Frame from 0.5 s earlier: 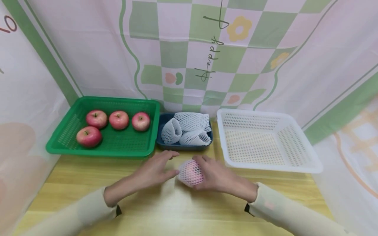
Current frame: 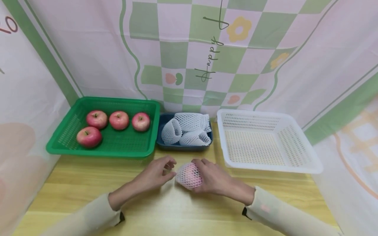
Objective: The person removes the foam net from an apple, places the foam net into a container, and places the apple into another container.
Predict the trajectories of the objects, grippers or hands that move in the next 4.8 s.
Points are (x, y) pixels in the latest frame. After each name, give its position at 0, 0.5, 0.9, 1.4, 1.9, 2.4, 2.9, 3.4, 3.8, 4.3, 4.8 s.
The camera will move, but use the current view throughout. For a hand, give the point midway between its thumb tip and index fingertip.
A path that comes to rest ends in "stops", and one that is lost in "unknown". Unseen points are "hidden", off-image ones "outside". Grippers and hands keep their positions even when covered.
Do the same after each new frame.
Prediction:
red apple: (192, 176) (191, 177) (190, 178) (188, 178) (187, 178) (183, 176) (178, 174) (172, 173) (164, 166) (147, 147) (132, 132)
white foam net: (190, 176) (188, 177) (188, 178) (187, 178) (186, 179) (187, 176) (191, 174) (198, 163) (196, 144) (177, 131) (164, 124)
left hand: (183, 169) (185, 175) (189, 175) (193, 175) (192, 175) (188, 173) (189, 171) (182, 170) (173, 162) (155, 143) (139, 127)
right hand: (201, 176) (199, 177) (198, 178) (195, 177) (193, 177) (194, 177) (205, 173) (212, 162) (212, 145) (195, 131) (179, 123)

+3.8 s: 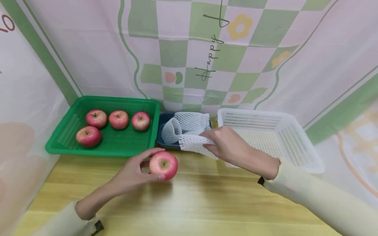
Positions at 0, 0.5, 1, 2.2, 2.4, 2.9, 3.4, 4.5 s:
red apple: (164, 166) (147, 147) (132, 132) (113, 129) (114, 130) (115, 133) (115, 135) (116, 137)
white foam net: (196, 144) (176, 131) (164, 124) (173, 132) (173, 133) (171, 132) (170, 131) (170, 127)
left hand: (172, 162) (155, 143) (138, 127) (121, 123) (122, 125) (122, 126) (122, 129) (129, 133)
right hand: (212, 145) (195, 131) (179, 123) (185, 126) (184, 127) (180, 128) (176, 130) (180, 120)

